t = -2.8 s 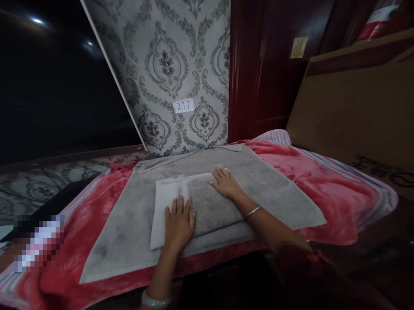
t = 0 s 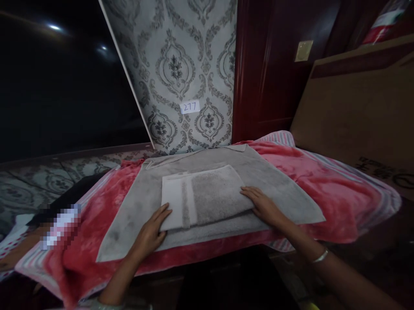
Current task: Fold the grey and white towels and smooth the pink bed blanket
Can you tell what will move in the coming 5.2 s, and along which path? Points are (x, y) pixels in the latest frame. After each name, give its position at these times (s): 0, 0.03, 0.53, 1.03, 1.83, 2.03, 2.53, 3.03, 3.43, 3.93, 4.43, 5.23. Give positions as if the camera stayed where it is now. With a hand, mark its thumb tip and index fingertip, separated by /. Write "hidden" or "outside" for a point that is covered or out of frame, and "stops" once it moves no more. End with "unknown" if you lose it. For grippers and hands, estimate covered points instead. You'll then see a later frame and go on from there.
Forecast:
folded grey towel with white band: (202, 197) (203, 197) (199, 177) (201, 198) stops
left hand: (159, 231)/(172, 211) (159, 231)/(171, 212) (140, 177)/(141, 176) (157, 170)/(158, 170) (164, 185)/(163, 173) (173, 181)/(171, 170) (189, 185)/(187, 177) (190, 184)/(187, 177) (190, 184)/(188, 176) (185, 182)/(183, 174) (181, 185)/(182, 177) (183, 185)/(185, 178)
right hand: (255, 208)/(238, 193) (256, 208)/(239, 193) (255, 155)/(250, 154) (230, 161)/(230, 165) (230, 173)/(229, 165) (222, 174)/(222, 165) (204, 185)/(206, 175) (223, 180)/(225, 171) (195, 207)/(197, 192) (233, 197)/(235, 185) (187, 183)/(186, 175) (229, 180)/(231, 171)

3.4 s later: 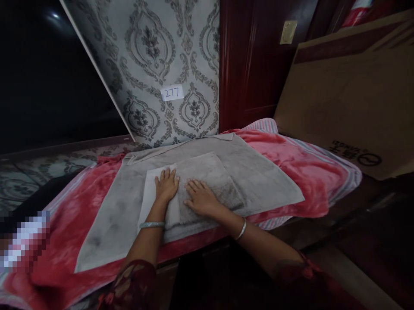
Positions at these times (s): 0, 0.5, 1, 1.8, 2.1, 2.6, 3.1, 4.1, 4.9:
left hand: (177, 178)/(174, 170) (172, 177)/(169, 169) (168, 180)/(169, 171) (170, 179)/(171, 172) (168, 184)/(170, 175) (172, 195)/(169, 185) (173, 196)/(170, 186) (171, 196)/(169, 186) (170, 176)/(168, 170)
right hand: (183, 201)/(185, 186) (222, 187)/(223, 175) (174, 177)/(172, 169) (218, 171)/(219, 162) (183, 206)/(183, 190) (214, 200)/(217, 185) (216, 193)/(216, 179) (216, 183)/(217, 170) (180, 175)/(182, 167)

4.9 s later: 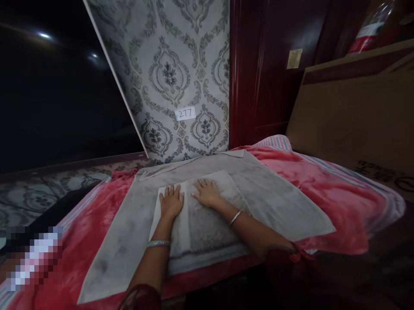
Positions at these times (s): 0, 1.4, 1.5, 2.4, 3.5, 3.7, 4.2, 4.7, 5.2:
left hand: (182, 194)/(179, 186) (183, 192)/(180, 186) (183, 193)/(180, 187) (190, 235)/(189, 219) (189, 236)/(188, 220) (188, 236)/(189, 220) (176, 196)/(178, 188) (182, 197)/(180, 188) (180, 195)/(176, 187)
right hand: (192, 193)/(194, 184) (232, 223)/(231, 206) (239, 223)/(238, 206) (209, 253)/(205, 228) (196, 226)/(195, 210) (215, 214)/(216, 199) (212, 201)/(211, 187) (204, 186)/(205, 180) (221, 181)/(225, 176)

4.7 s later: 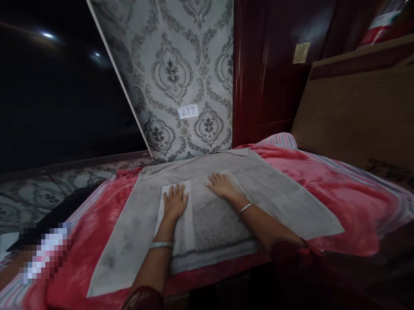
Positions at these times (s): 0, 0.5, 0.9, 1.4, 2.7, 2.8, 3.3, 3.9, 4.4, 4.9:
left hand: (185, 195)/(183, 187) (183, 194)/(179, 186) (169, 194)/(161, 188) (165, 188)/(163, 192) (166, 193)/(165, 197) (166, 193)/(165, 197) (169, 204)/(167, 210) (166, 210)/(164, 210) (167, 219)/(159, 215) (165, 219)/(158, 214)
right hand: (206, 185)/(208, 179) (224, 180)/(228, 175) (230, 179)/(234, 177) (229, 178)/(234, 175) (229, 178)/(233, 176) (230, 177)/(233, 177) (238, 194)/(240, 190) (242, 196)/(244, 193) (246, 206)/(246, 195) (249, 206)/(250, 195)

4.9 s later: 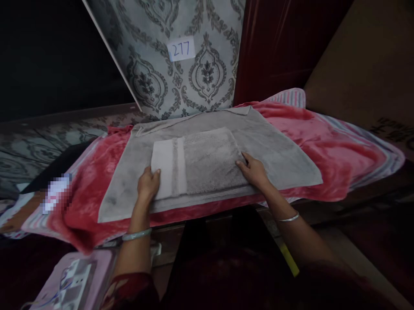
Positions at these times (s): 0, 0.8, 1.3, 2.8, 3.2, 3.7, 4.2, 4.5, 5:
left hand: (157, 172)/(151, 168) (185, 174)/(180, 162) unknown
right hand: (239, 162)/(241, 153) (214, 181)/(214, 165) (229, 178)/(229, 164) (202, 143)/(204, 135) (203, 144)/(205, 137) unknown

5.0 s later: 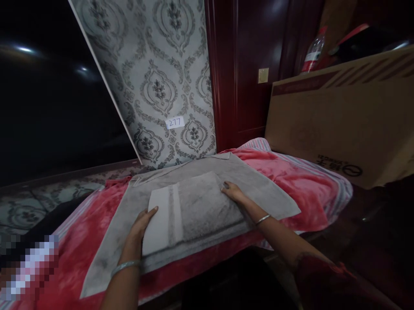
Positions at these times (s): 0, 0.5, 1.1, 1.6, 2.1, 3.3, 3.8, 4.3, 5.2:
folded grey towel with white band: (191, 209) (190, 205) (202, 205) (203, 204) stops
left hand: (160, 208)/(160, 209) (159, 205)/(159, 204) (211, 236)/(208, 231) (217, 252)/(215, 249) (194, 239)/(197, 224) (194, 228)/(196, 234) (194, 228)/(196, 233) (194, 230)/(196, 233) (190, 232)/(194, 225)
right hand: (222, 189)/(221, 182) (217, 175)/(212, 173) (214, 198)/(207, 197) (241, 231)/(225, 223) (233, 218)/(228, 218) (232, 228)/(228, 223) (233, 224)/(230, 226) (236, 226)/(231, 227) (233, 216)/(227, 213)

